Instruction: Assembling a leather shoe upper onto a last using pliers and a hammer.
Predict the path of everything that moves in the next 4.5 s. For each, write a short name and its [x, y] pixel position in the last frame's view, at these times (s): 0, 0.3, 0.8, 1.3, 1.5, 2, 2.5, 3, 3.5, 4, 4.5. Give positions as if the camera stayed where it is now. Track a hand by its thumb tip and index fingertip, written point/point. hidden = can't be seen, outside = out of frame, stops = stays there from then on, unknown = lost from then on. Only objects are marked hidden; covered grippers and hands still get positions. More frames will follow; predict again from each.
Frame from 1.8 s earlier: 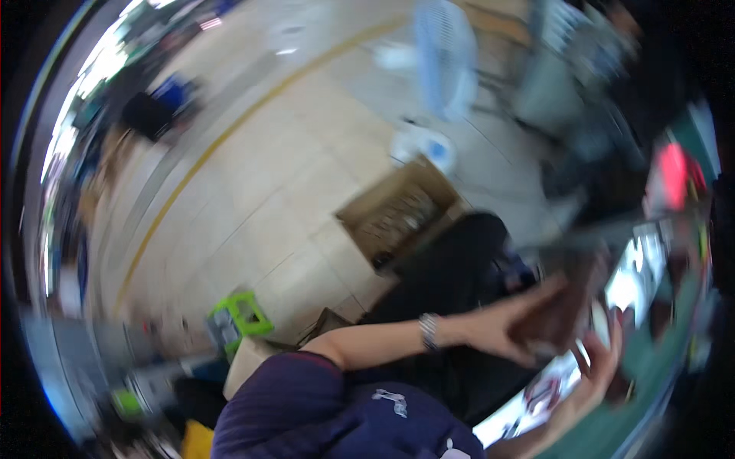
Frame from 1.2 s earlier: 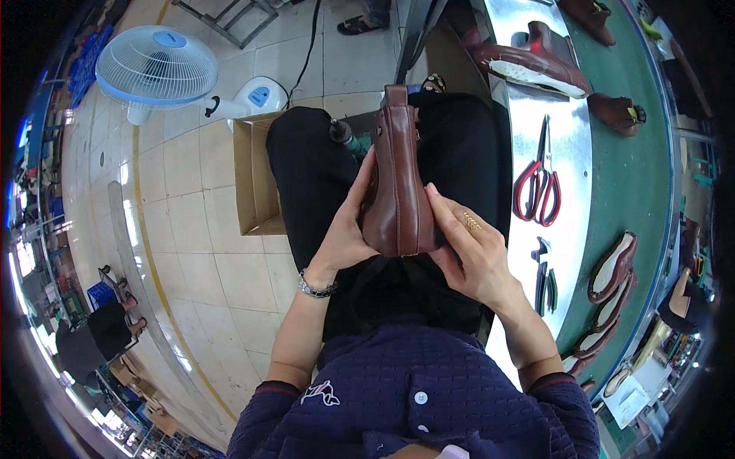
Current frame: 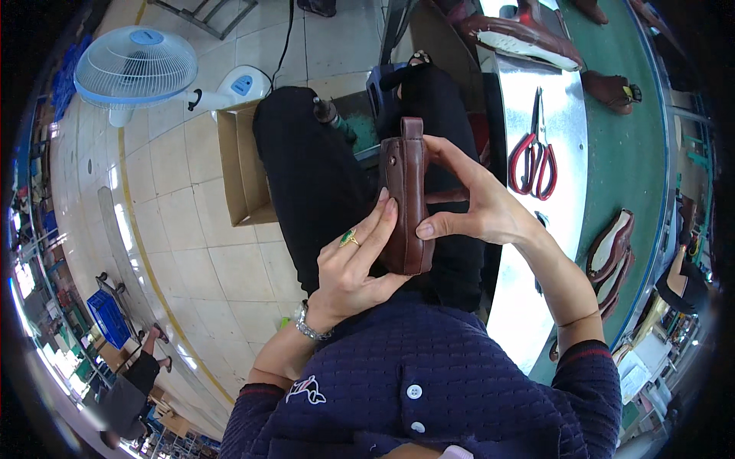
brown leather boot on a last: [405, 201] [383, 151] [347, 170] [335, 170] [331, 172] [331, 170] [331, 165] [325, 161] [334, 163] stops
green-handled lasting pliers: [541, 247] [541, 247] [541, 247] [541, 247] [541, 247] [545, 260] [344, 110] [361, 107] [361, 93] [329, 20] [320, 83]
left hand: [411, 263]/[395, 204] [387, 209]/[387, 154] [307, 76]/[299, 65] [319, 86]/[319, 63] [321, 88]/[317, 71] [290, 98]/[288, 78] [293, 96]/[292, 76] [291, 97]/[294, 76] [299, 126]/[309, 86] [304, 125]/[305, 88] [301, 107]/[296, 82]
right hand: [418, 240]/[414, 135] [411, 207]/[429, 119] [365, 243]/[379, 164] [445, 193]/[442, 163] [520, 188]/[527, 168] [549, 254]/[551, 240] [367, 141]/[359, 89] [380, 136]/[367, 78] [403, 126]/[369, 63] [371, 76]/[331, 1] [368, 110]/[320, 43]

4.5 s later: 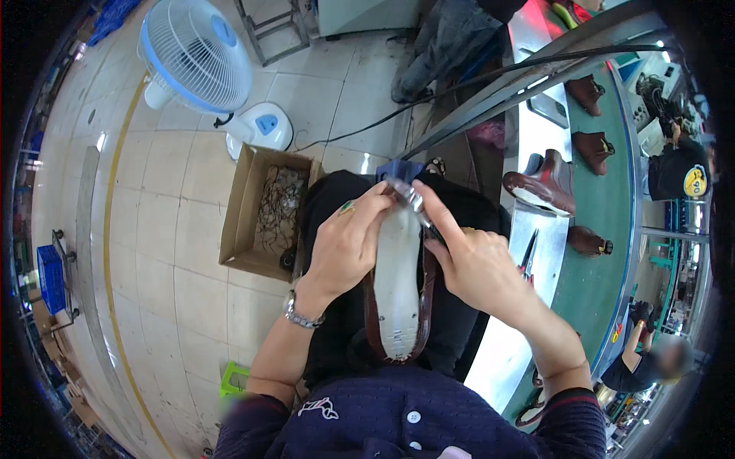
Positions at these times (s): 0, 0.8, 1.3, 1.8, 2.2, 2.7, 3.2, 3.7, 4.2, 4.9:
brown leather boot on a last: [400, 275] [367, 270] [410, 270] [433, 319] [428, 335] [423, 324] [384, 291] [375, 270] [451, 256] [451, 203]
green-handled lasting pliers: [425, 220] [533, 330] [520, 340] [520, 340] [520, 340] [520, 340] [520, 340] [520, 340] [530, 326] [541, 298]
left hand: [383, 218]/[390, 197] [357, 272]/[345, 238] [401, 345]/[388, 260] [410, 363]/[412, 261] [452, 327]/[436, 293] [446, 313]/[432, 286] [344, 180]/[375, 165] [346, 148]/[369, 166] [477, 261]/[483, 226] [478, 163]/[454, 162]
right hand: [441, 248]/[433, 183] [517, 338]/[543, 321] [494, 333]/[506, 303] [436, 368]/[449, 314] [434, 368]/[450, 293] [419, 360]/[447, 290] [403, 364]/[416, 301] [411, 329]/[407, 296] [522, 316]/[541, 311] [524, 301]/[530, 271]

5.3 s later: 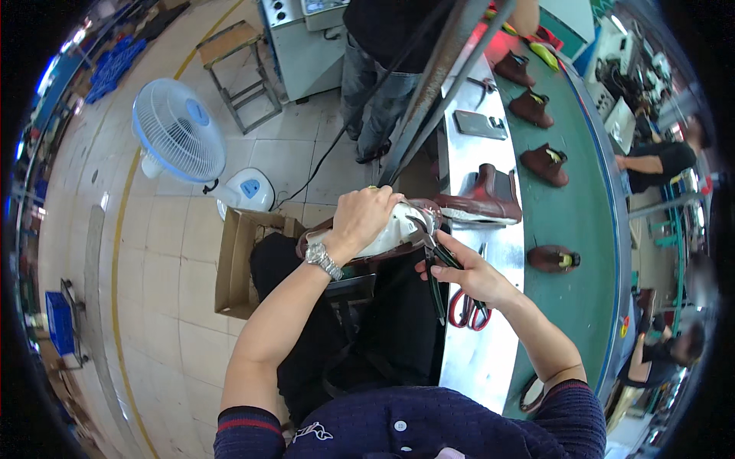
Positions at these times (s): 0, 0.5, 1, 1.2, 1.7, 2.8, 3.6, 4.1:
brown leather boot on a last: [373, 232] [376, 238] [381, 244] [373, 242] [374, 238] [377, 235] [398, 216] hidden
green-handled lasting pliers: [436, 257] [435, 255] [434, 248] [436, 232] [425, 219] [448, 251] [466, 403] [465, 403]
left hand: [402, 201]/[386, 199] [385, 263]/[385, 207] [386, 267]/[393, 225] [384, 265]/[389, 226] [389, 260]/[392, 222] [378, 257]/[382, 221] [388, 241]/[399, 192] [383, 228]/[385, 174]
right hand: [434, 270]/[431, 231] [424, 265]/[424, 223] [441, 274]/[435, 231] [444, 252]/[435, 206] [431, 234]/[436, 195] [433, 267]/[446, 236] [465, 386]/[456, 390] [467, 384]/[458, 390]

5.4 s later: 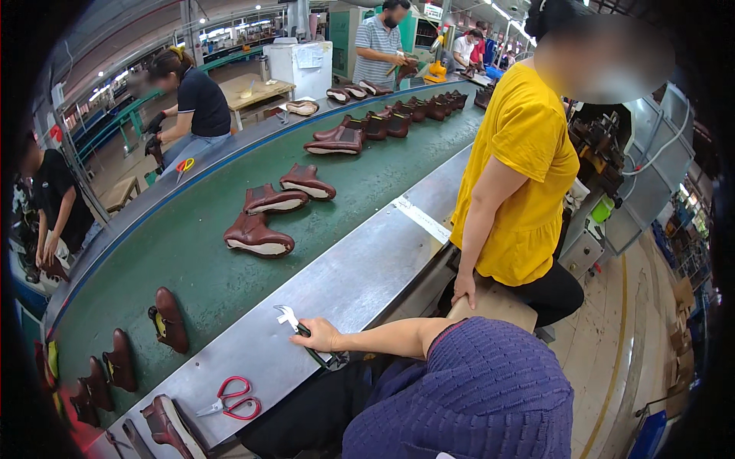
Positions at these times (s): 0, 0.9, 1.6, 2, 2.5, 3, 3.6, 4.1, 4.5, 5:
green-handled lasting pliers: [302, 334] [297, 336] [297, 337] [301, 338] [300, 338] [296, 349] [296, 337] [286, 364] [267, 456] outside
right hand: [291, 339]/[303, 334] [289, 343]/[300, 338] [287, 344]/[299, 339] [291, 345]/[300, 340] [293, 347]/[299, 343] [290, 358]/[298, 349] [291, 348]/[295, 346] [295, 374]/[276, 363] [288, 456]/[259, 456] outside

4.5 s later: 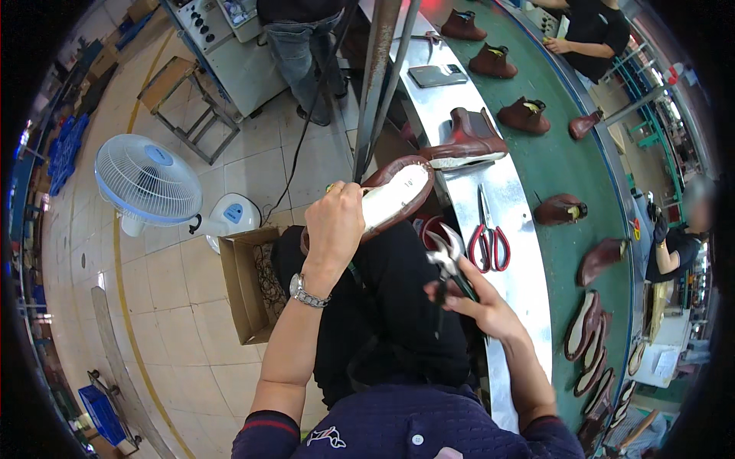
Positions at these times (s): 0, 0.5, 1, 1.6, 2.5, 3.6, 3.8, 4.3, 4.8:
brown leather boot on a last: [377, 202] [381, 197] [366, 215] [366, 209] [360, 224] [339, 286] [339, 287] [342, 282] [348, 280]
green-handled lasting pliers: [451, 273] [410, 222] [405, 173] [384, 192] [403, 176] [348, 283] [346, 263] [339, 305] [359, 307]
left hand: [359, 192]/[355, 193] [361, 215]/[343, 178] [372, 234]/[359, 196] [377, 235]/[363, 204] [338, 259]/[323, 204] [322, 306]/[322, 303] [319, 305]/[319, 302] [330, 314]/[324, 311] [315, 277]/[331, 255]
right hand: [450, 303]/[448, 256] [415, 239]/[399, 199] [415, 211]/[400, 158] [398, 223]/[381, 175] [411, 200]/[396, 162] [374, 298]/[346, 265] [353, 285]/[339, 245] [394, 311]/[344, 287] [397, 312]/[348, 292]

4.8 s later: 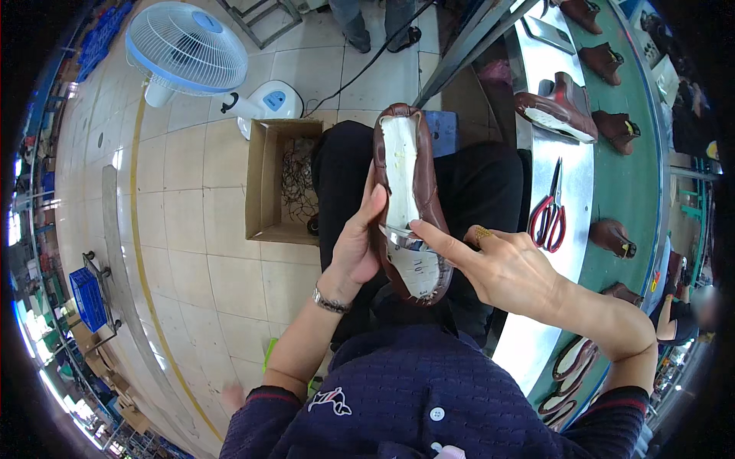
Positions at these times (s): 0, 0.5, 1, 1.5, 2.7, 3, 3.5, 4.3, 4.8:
brown leather boot on a last: [409, 204] [399, 206] [398, 207] [407, 204] [397, 206] [401, 210] [587, 191] [534, 144] [575, 214]
green-handled lasting pliers: [423, 242] [391, 144] [393, 200] [434, 254] [392, 253] [499, 255] [556, 303] [543, 299] [533, 292]
left hand: [377, 189]/[394, 168] [388, 184]/[384, 153] [395, 215]/[392, 175] [357, 223]/[390, 200] [391, 266]/[375, 209] [411, 204]/[394, 165] [548, 247]/[594, 123] [521, 205]/[525, 138] [573, 206]/[558, 165]
right hand: [462, 262]/[419, 221] [431, 167]/[376, 129] [421, 221]/[375, 172] [467, 262]/[401, 251] [443, 257]/[381, 225] [492, 279]/[509, 234] [555, 305]/[555, 295] [543, 292]/[552, 280] [550, 302]/[574, 244]

